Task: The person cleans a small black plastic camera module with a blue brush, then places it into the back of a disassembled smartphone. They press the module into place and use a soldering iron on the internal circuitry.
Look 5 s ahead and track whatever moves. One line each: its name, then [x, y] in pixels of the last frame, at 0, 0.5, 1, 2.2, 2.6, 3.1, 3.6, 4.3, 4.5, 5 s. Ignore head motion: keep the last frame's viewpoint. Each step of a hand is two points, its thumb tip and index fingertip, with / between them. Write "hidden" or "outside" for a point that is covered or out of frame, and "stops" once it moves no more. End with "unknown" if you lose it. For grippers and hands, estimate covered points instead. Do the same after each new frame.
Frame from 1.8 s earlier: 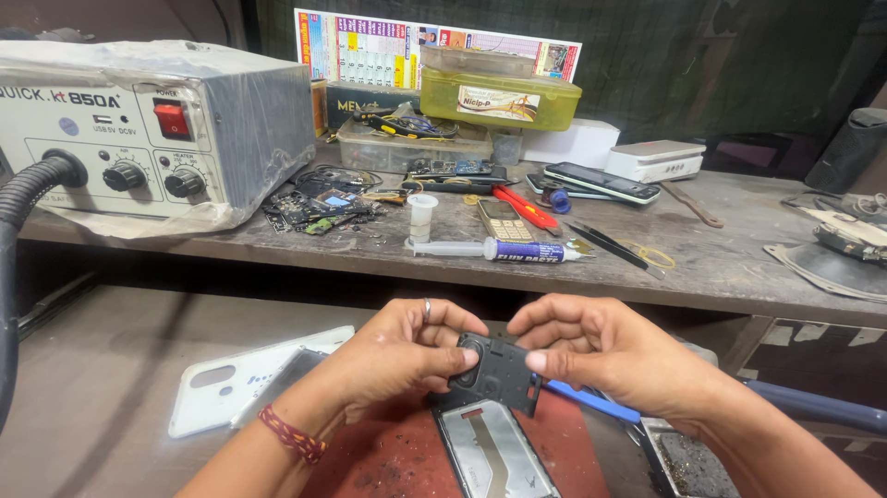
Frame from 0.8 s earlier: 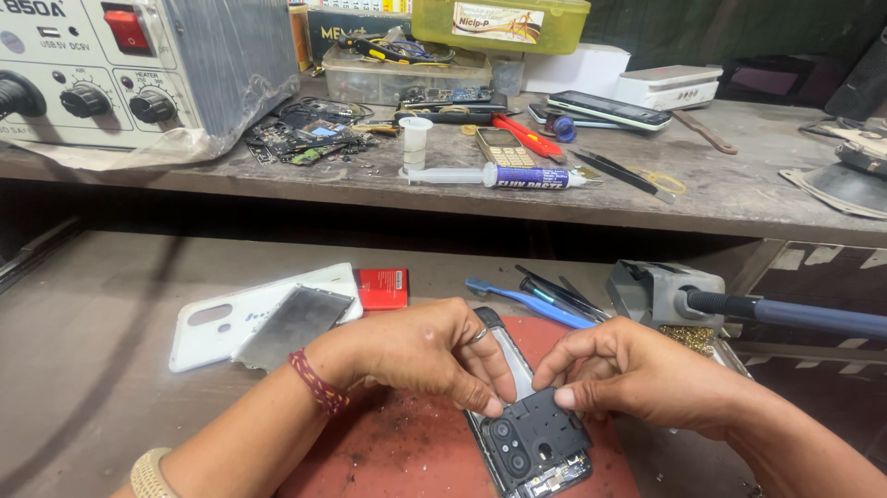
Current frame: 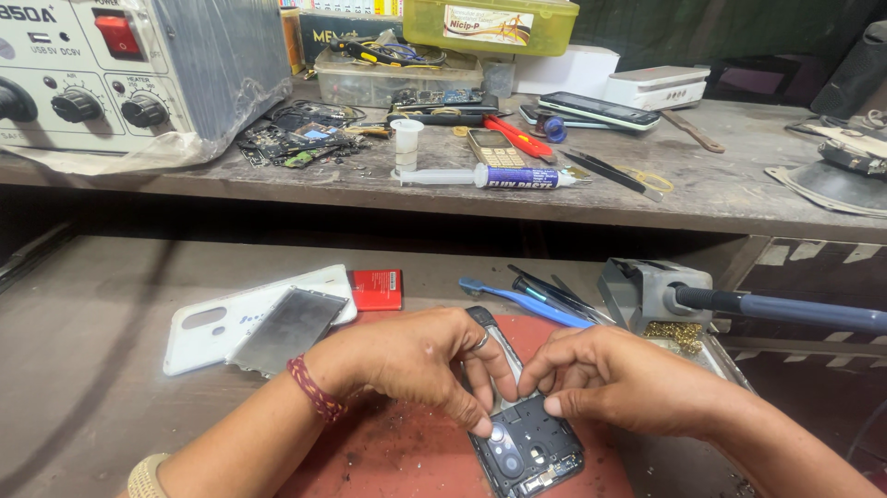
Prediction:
black plastic camera module cover: [528, 439] [529, 439] [512, 347] [527, 421] [526, 419] [525, 430] [523, 438] [523, 442] [520, 439] [530, 440]
left hand: [481, 438]/[507, 403] [490, 427]/[508, 395] [492, 339]/[501, 305] [507, 399]/[535, 357] [503, 390]/[527, 353] [504, 398]/[537, 362] [505, 402]/[533, 367] [507, 443]/[531, 398] [510, 437]/[528, 394] [532, 483]/[519, 392]
right hand: [537, 412]/[512, 398] [542, 417]/[526, 403] [543, 353]/[540, 350] [562, 393]/[540, 371] [551, 383]/[543, 372] [548, 390]/[547, 383] [540, 392]/[541, 393] [544, 395]/[536, 391] stops

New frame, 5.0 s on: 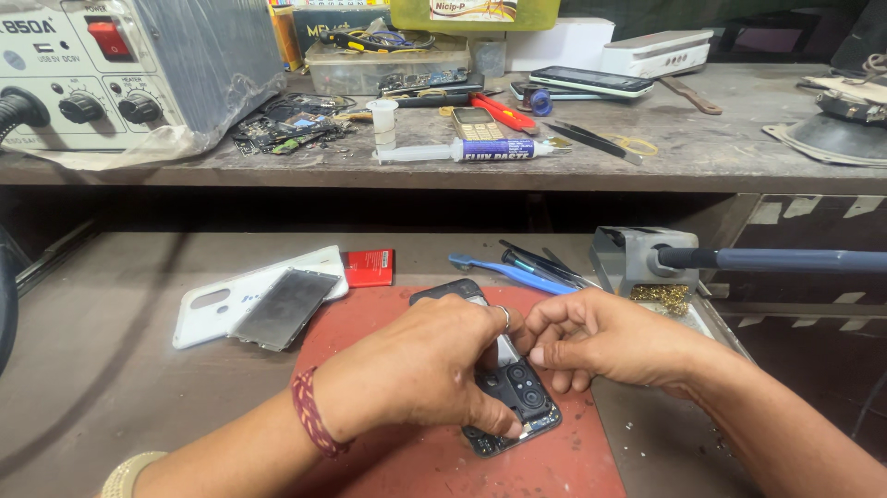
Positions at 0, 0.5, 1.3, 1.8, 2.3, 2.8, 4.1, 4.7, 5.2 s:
black plastic camera module cover: [510, 400] [507, 371] [514, 367] [517, 373] [513, 405] [514, 408] stops
left hand: [510, 438]/[502, 357] [511, 385]/[509, 330] [503, 372]/[511, 325] [508, 383]/[518, 324] [509, 431]/[518, 332] [514, 445]/[516, 345] [485, 443]/[507, 373] [476, 445]/[507, 379] [477, 450]/[502, 381]
right hand: [531, 356]/[521, 359] [538, 349]/[525, 353] [535, 342]/[529, 351] [536, 339]/[527, 348] [541, 348]/[528, 355] [537, 364]/[515, 353] [539, 398]/[528, 365] [539, 396]/[529, 371] [539, 406]/[534, 371]

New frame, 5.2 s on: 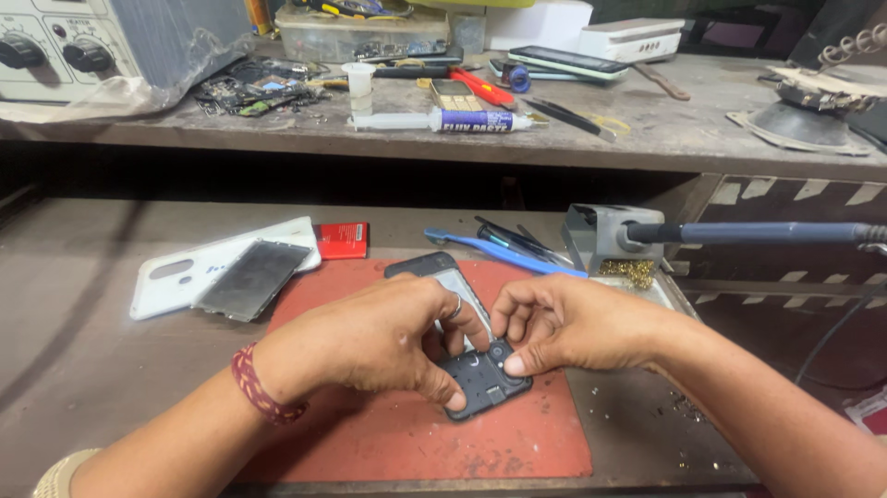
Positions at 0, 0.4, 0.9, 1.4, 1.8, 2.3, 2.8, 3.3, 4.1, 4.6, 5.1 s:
black plastic camera module cover: [481, 379] [483, 379] [483, 380] [480, 370] [480, 370] [480, 370] [444, 336] stops
disassembled smartphone body: [462, 329] [467, 332] [471, 334] [465, 329] [459, 320] [437, 298] stops
left hand: [451, 415]/[476, 349] [451, 388]/[477, 346] [453, 364]/[465, 343] [404, 344]/[436, 336] [402, 323]/[422, 320] [374, 295]/[401, 300] [408, 324]/[421, 303] [415, 358]/[429, 322] [421, 359]/[432, 327] [416, 372]/[435, 324] [414, 371]/[435, 322]
right hand: [511, 374]/[507, 342] [513, 373]/[497, 341] [506, 354]/[489, 328] [480, 323]/[484, 293] [484, 312]/[479, 289] [466, 294]/[456, 267] [451, 316]/[442, 278] [467, 342]/[455, 294] [472, 349]/[448, 300] [471, 354]/[447, 300] [471, 353]/[444, 292]

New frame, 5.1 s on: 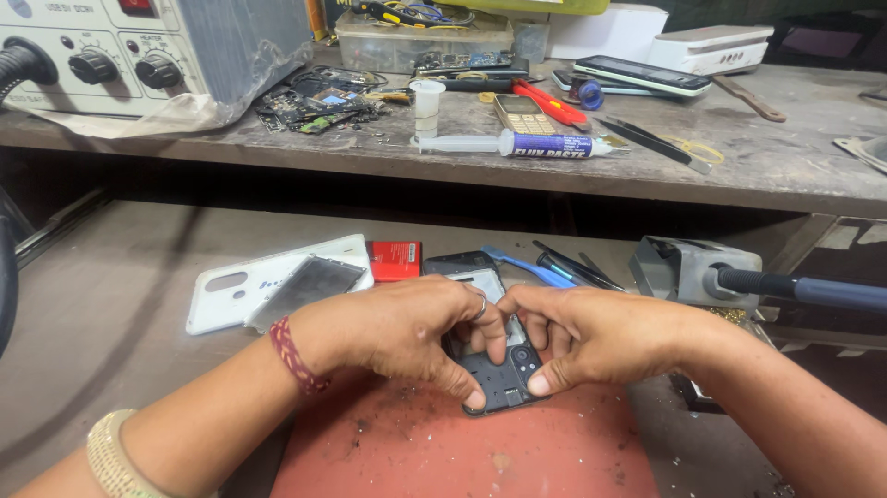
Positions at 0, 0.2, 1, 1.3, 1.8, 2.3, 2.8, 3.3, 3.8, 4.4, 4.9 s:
left hand: [468, 414]/[490, 357] [475, 412]/[493, 358] [467, 407]/[486, 358] [459, 394]/[490, 357] [466, 357]/[483, 342] [422, 257]/[453, 251] [432, 276]/[453, 259] [447, 307]/[459, 295] [474, 380]/[484, 340] [493, 412]/[481, 350] [492, 414]/[470, 348]
right hand: [529, 396]/[498, 323] [531, 395]/[489, 322] [528, 393]/[488, 322] [536, 391]/[498, 330] [548, 406]/[512, 342] [531, 323]/[507, 299] [525, 325]/[502, 300] [531, 360]/[510, 334] [555, 411]/[508, 338] [553, 405]/[504, 335] [551, 401]/[513, 328]

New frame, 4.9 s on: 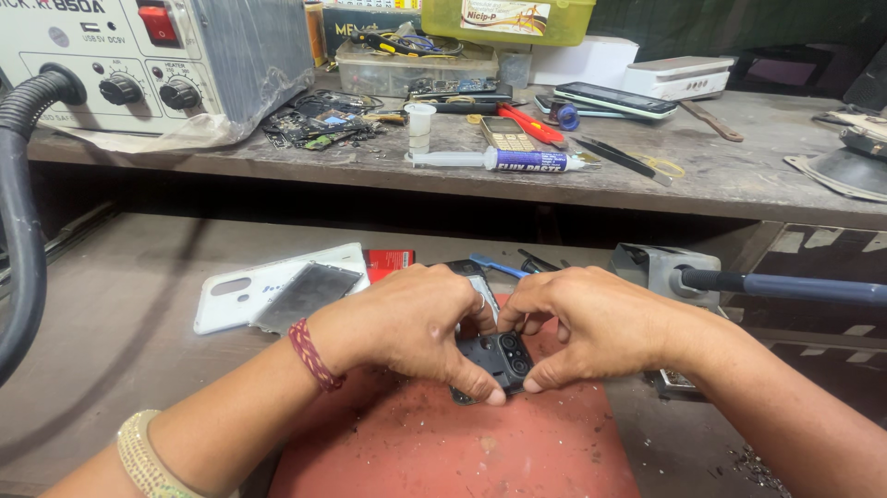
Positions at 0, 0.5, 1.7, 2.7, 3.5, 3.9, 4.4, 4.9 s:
black plastic camera module cover: [489, 364] [457, 311] [454, 310] hidden hidden [450, 301] stops
soldering iron with grey-blue handle: [790, 285] [790, 285] [790, 285] [790, 285] [790, 285] [832, 260] [832, 242] [805, 232]
left hand: [483, 407]/[461, 348] [443, 343]/[446, 291] [472, 364]/[484, 262] [476, 356]/[472, 332] [555, 307]/[559, 293] [626, 287]/[646, 236] [645, 287]/[664, 258] [649, 289]/[662, 260]
right hand: [537, 394]/[501, 329] [522, 345]/[490, 293] [508, 353]/[504, 337] [511, 359]/[506, 340] [685, 341]/[718, 368] [802, 263]/[791, 254] [779, 249]/[787, 249] [761, 239]/[777, 239]

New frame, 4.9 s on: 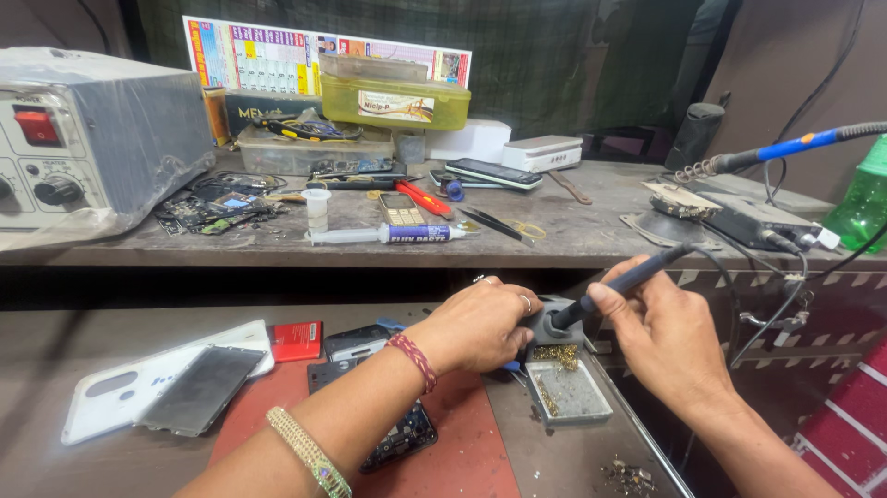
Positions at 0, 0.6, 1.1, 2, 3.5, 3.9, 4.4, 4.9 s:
soldering iron with grey-blue handle: [625, 282] [625, 283] [694, 305] [669, 342] [685, 366] [680, 374] [675, 365] [666, 361]
left hand: [527, 338]/[536, 311] [529, 345]/[538, 314] [524, 349]/[547, 314] [522, 351]/[545, 334] [515, 372]/[549, 382] [506, 378]/[544, 389] [495, 378]/[545, 389] [503, 375]/[549, 387]
right hand: [596, 290]/[610, 288] [595, 287]/[606, 283] [695, 286]/[682, 294] [669, 333]/[668, 334] [696, 353]/[683, 362] [693, 358]/[680, 365] [683, 349]/[672, 359] [681, 348]/[676, 356]

